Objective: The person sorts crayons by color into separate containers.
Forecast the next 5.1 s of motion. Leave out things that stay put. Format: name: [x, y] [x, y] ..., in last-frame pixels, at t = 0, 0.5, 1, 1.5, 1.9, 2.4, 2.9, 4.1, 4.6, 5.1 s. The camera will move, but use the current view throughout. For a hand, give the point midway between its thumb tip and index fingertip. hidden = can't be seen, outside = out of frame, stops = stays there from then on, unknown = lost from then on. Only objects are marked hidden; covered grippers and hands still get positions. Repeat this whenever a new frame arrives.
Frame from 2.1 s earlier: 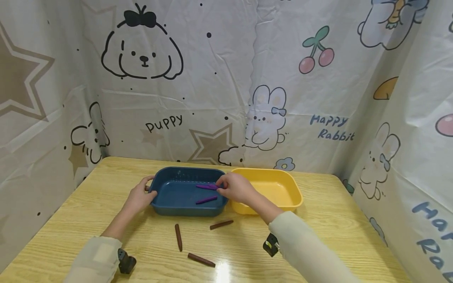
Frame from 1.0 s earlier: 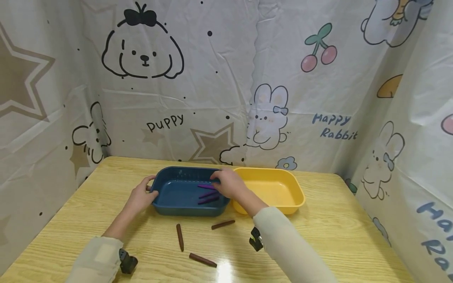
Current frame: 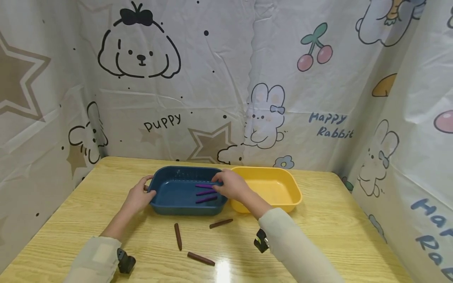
left hand: [155, 182] [156, 182] [156, 182] [156, 182] [155, 182] [156, 182] [156, 182] [154, 188] [169, 206] [180, 229]
right hand: [213, 184] [221, 183] [234, 182] [249, 181] [267, 180] [290, 179] [294, 185] stops

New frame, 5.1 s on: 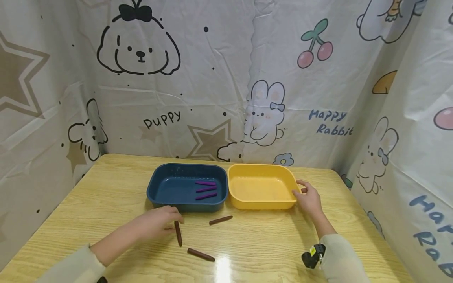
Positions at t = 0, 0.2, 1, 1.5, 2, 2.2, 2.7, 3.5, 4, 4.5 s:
brown crayon: [178, 233] [178, 233] [179, 235] [179, 228] [191, 215] [198, 208] [216, 192] [239, 180] [246, 180] [244, 197]
left hand: [180, 226] [180, 229] [180, 232] [180, 228] [190, 215] [196, 209] [214, 195] [237, 182] [244, 181] [246, 179]

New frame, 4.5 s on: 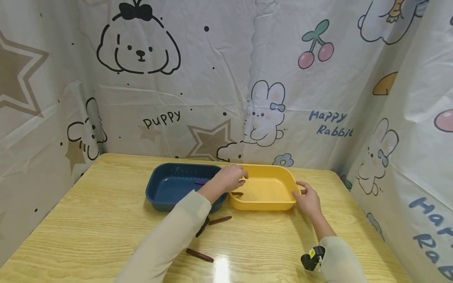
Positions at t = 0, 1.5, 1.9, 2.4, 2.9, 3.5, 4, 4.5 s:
brown crayon: [200, 255] [200, 255] [200, 255] [200, 255] [201, 255] [212, 236] [239, 195] [248, 176]
left hand: [245, 180] [227, 192] [223, 200] [214, 232] [204, 255] [212, 237] [238, 197] [248, 179]

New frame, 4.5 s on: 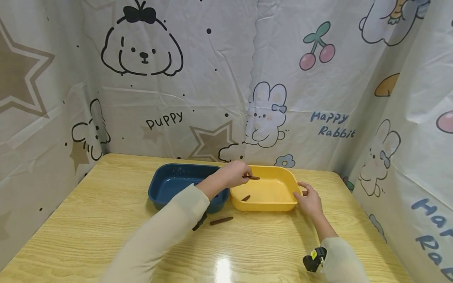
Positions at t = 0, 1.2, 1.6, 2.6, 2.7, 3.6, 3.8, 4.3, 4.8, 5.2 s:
brown crayon: [250, 177] [241, 191] stops
brown crayon: [222, 221] [222, 221] [222, 221] [222, 221] [222, 221] [222, 221] [221, 221] [222, 220] [228, 219] [238, 213]
left hand: [249, 179] [248, 180] [245, 181] [232, 199] [231, 203] [221, 221] [221, 221] [218, 222] [224, 220] [234, 214]

